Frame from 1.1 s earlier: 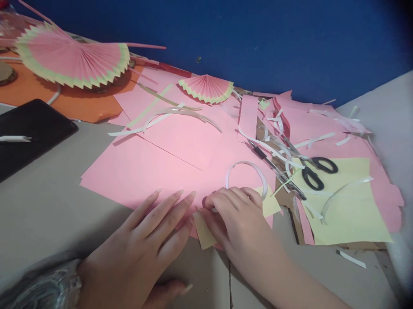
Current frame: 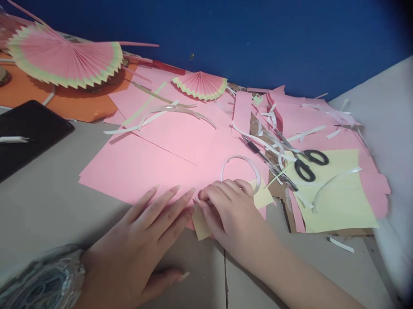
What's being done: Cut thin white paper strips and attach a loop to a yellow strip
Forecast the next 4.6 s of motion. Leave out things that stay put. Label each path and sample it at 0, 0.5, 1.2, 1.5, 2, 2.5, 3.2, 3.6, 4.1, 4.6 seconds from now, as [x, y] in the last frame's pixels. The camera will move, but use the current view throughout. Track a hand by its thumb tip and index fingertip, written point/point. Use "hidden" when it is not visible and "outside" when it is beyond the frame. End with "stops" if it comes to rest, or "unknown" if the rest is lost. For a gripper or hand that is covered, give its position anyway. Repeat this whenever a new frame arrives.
yellow paper strip: [201, 223] [202, 224] [201, 225] [202, 223] [207, 222] [216, 220] [212, 221] stops
thin white tape roll: [240, 175] [240, 176] [243, 177] [246, 178] [248, 178] [251, 178] [249, 175] [245, 179] stops
left hand: [190, 270]/[195, 210] [189, 270]/[193, 210] [187, 267]/[195, 211] [183, 261]/[197, 211] [181, 259]/[199, 209] [183, 261]/[200, 210] [181, 261]/[199, 211] [183, 262]/[198, 211] [182, 263]/[197, 211] [182, 266]/[199, 214]
right hand: [205, 198]/[203, 206] [202, 200]/[205, 206] [207, 197]/[205, 191] [209, 196]/[209, 183] [218, 196]/[208, 184] [232, 184]/[222, 180] [221, 202]/[226, 200] [220, 205]/[226, 213] [217, 197]/[219, 203] [219, 197]/[220, 206]

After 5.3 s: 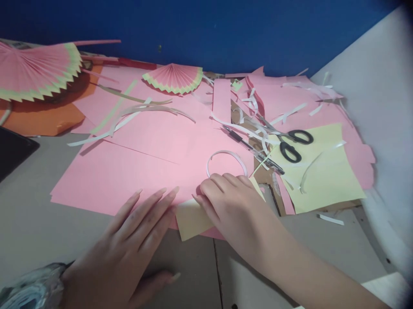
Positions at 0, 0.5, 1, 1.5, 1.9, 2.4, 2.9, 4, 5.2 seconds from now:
yellow paper strip: [195, 219] [209, 195] [203, 187] [205, 187] [192, 225] [196, 228] [201, 224] [198, 228] [198, 227]
thin white tape roll: [226, 169] [239, 159] [246, 157] [245, 157] [221, 173] [219, 174] [223, 178] [229, 176] [231, 171]
left hand: [174, 264]/[181, 207] [178, 243]/[188, 198] [186, 241]/[188, 190] outside [183, 304]/[202, 248] [170, 276]/[190, 228] outside/[190, 231] outside/[190, 231] [166, 270]/[190, 233]
right hand: [207, 196]/[207, 202] [219, 174]/[223, 184] [214, 169]/[217, 173] [214, 169]/[215, 172] [191, 207]/[194, 208] [193, 202]/[197, 205] [215, 186]/[209, 192] [204, 204]/[210, 206] [207, 196]/[213, 207]

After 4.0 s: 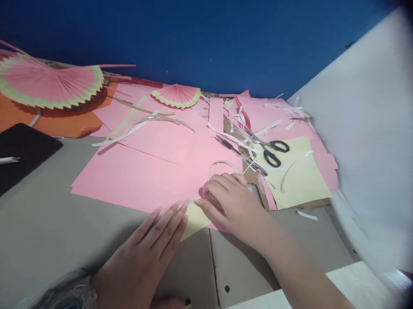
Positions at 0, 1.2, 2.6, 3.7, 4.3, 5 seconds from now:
left hand: [184, 295]/[190, 220] [167, 258]/[190, 222] [169, 257]/[192, 221] [185, 293]/[192, 221] stops
right hand: [202, 197]/[207, 199] [205, 192]/[210, 202] [204, 191]/[209, 200] [203, 191]/[208, 197] [209, 187]/[212, 193] [207, 187]/[212, 192]

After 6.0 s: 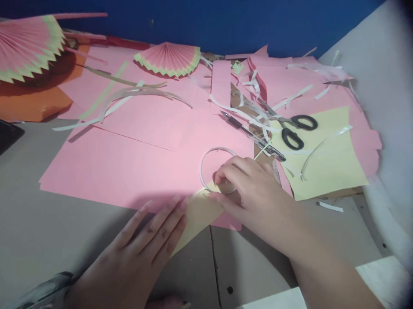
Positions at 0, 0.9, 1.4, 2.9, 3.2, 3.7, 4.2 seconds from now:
yellow paper strip: [199, 212] [192, 207] [197, 199] [196, 211] stops
thin white tape roll: [219, 170] [210, 164] [219, 159] [227, 154] stops
left hand: [184, 292]/[191, 219] [181, 274]/[205, 246] [186, 292]/[198, 233] [184, 295]/[190, 227] [184, 296]/[189, 227] [188, 297]/[190, 228] [189, 299]/[190, 228]
right hand: [212, 193]/[222, 190] [213, 186]/[212, 189] [226, 179]/[227, 178] [198, 180]/[206, 187] [198, 180]/[206, 187] [198, 179]/[205, 185] [197, 179]/[204, 184]

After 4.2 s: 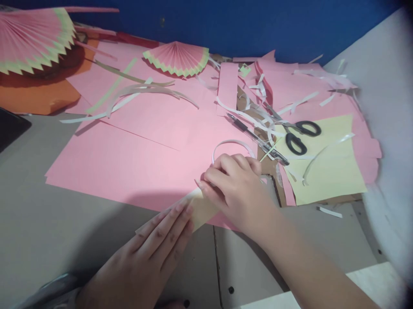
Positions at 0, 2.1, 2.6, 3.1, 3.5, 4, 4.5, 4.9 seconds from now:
yellow paper strip: [200, 209] [180, 221] [197, 211] [198, 210] [200, 209] [201, 207] [196, 210] [207, 209]
thin white tape roll: [233, 155] [237, 155] [242, 152] [243, 151] [247, 151] [249, 163] [245, 160] [242, 166]
left hand: [192, 297]/[193, 228] [146, 273]/[167, 222] [190, 260]/[197, 198] [192, 258]/[198, 197] [192, 261]/[198, 198] [189, 259]/[195, 198] [188, 261]/[189, 202] [198, 258]/[207, 201]
right hand: [202, 180]/[208, 185] [203, 180]/[207, 183] [214, 176]/[213, 179] [223, 174]/[220, 176] [232, 169]/[225, 177] [265, 152]/[236, 162] [229, 179]/[226, 181] [228, 187]/[229, 196]

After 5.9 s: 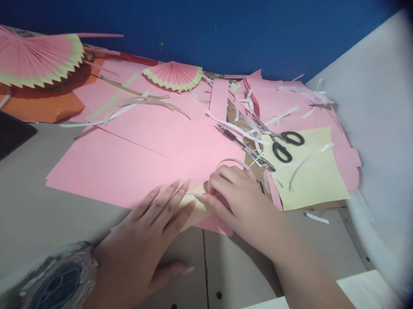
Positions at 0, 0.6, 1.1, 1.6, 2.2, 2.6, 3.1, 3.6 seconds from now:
yellow paper strip: [195, 213] [192, 212] [192, 211] [191, 210] [196, 211] [200, 210] [203, 207] [203, 206]
left hand: [189, 261]/[197, 204] [193, 264]/[191, 199] [193, 263]/[190, 196] [193, 266]/[190, 197] [194, 264]/[197, 202] [192, 267]/[199, 208] stops
right hand: [205, 193]/[213, 199] [203, 182]/[210, 188] [202, 182]/[209, 186] [203, 182]/[210, 185] [204, 183]/[210, 187] [205, 182]/[210, 184] [210, 181]/[215, 183] [216, 177]/[221, 181]

